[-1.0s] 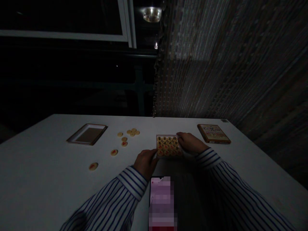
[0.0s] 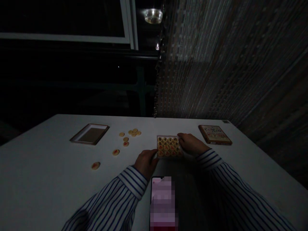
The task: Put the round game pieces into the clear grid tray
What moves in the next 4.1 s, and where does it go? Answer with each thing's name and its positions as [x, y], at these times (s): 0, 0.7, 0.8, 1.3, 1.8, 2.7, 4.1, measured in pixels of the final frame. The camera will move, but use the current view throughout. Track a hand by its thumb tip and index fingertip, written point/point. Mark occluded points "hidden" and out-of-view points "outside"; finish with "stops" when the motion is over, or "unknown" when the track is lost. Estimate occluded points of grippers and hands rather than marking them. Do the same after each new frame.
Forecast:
round wooden game piece with red character: [116, 153] [116, 153] [116, 153] hidden hidden [117, 152] [119, 146]
left hand: [157, 159]/[159, 150] [153, 152]/[152, 147] [150, 150]/[150, 145] [124, 146]/[123, 141] [118, 151]/[116, 145] [118, 154]/[117, 150] [121, 149]/[121, 145]
right hand: [180, 139]/[178, 139] [176, 136]/[172, 132] [175, 136]/[171, 132] [171, 133]/[166, 129] [139, 141]/[135, 139] [129, 154]/[128, 153] [129, 154]/[128, 153]

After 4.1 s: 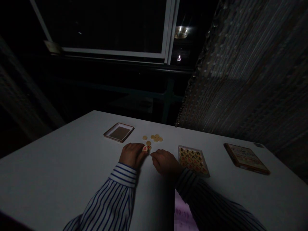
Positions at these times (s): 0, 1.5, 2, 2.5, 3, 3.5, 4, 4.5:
round wooden game piece with red character: [145, 149] [163, 158] [172, 158] [178, 150] [180, 158] [181, 157] [183, 158] [184, 157]
left hand: [146, 152]/[146, 148] [165, 161]/[162, 155] [174, 162]/[172, 155] [181, 154]/[176, 148] [184, 161]/[177, 156] [184, 158]/[178, 157] [183, 158]/[180, 156] [183, 158]/[182, 155]
right hand: [154, 158]/[151, 157] [179, 154]/[174, 150] [184, 153]/[176, 149] [191, 150]/[183, 145] [188, 155]/[180, 152] [186, 158]/[180, 158] stops

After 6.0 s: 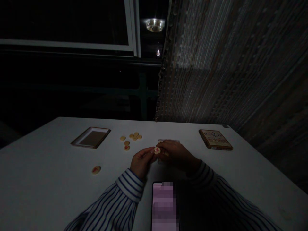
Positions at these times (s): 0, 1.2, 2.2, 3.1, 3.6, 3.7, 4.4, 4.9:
round wooden game piece with red character: [157, 151] [169, 142] [181, 145] [180, 150] stops
left hand: [155, 150]/[155, 148] [160, 162]/[160, 152] stops
right hand: [157, 155]/[156, 150] [171, 146]/[167, 140] [182, 147]/[180, 144] [181, 152]/[180, 149] [181, 152]/[180, 150] stops

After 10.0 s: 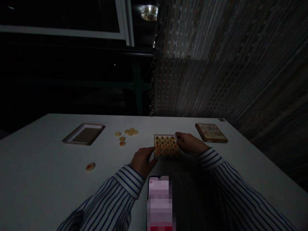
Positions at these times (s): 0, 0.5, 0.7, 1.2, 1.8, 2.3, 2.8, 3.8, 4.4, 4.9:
left hand: [155, 159]/[156, 148] [155, 158]/[155, 148] [155, 158]/[155, 148] [154, 158]/[155, 148] [154, 155]/[153, 147] [148, 149]/[148, 149] [144, 148]/[144, 146] [129, 150]/[129, 149] [87, 157]/[87, 156] [93, 165]/[93, 159]
right hand: [178, 140]/[175, 136] [178, 142]/[174, 136] [178, 142]/[174, 137] [178, 142]/[174, 139] [180, 138]/[176, 130] [178, 135]/[173, 129] [155, 143]/[149, 138] [145, 144]/[141, 138] [142, 146]/[138, 141] [123, 150]/[119, 146]

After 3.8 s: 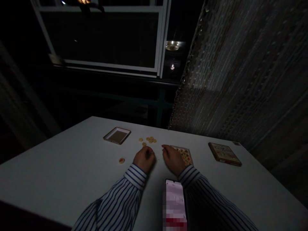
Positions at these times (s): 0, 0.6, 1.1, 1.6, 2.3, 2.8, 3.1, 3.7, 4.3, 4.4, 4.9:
round wooden game piece with red character: [122, 160] [122, 160] [121, 160] [122, 161] [122, 160] [123, 157] [125, 157] [133, 158] [146, 156] [148, 155] [156, 151]
left hand: [153, 153]/[153, 153] [124, 152]/[123, 152] [123, 160]/[122, 156] [123, 163]/[123, 157] [123, 161]/[123, 158] [126, 159]/[124, 156] [128, 160]/[126, 156] [136, 160]/[134, 157] [148, 158]/[146, 154] [150, 157]/[149, 153] [158, 154]/[157, 150]
right hand: [165, 151]/[162, 146] [163, 152]/[159, 148] [150, 152]/[146, 149] [138, 157]/[134, 156] [137, 161]/[134, 159] [137, 161]/[135, 159] [138, 159]/[135, 157] [148, 155]/[145, 153] [160, 156]/[156, 153] [162, 155]/[158, 152] [167, 154]/[163, 151]

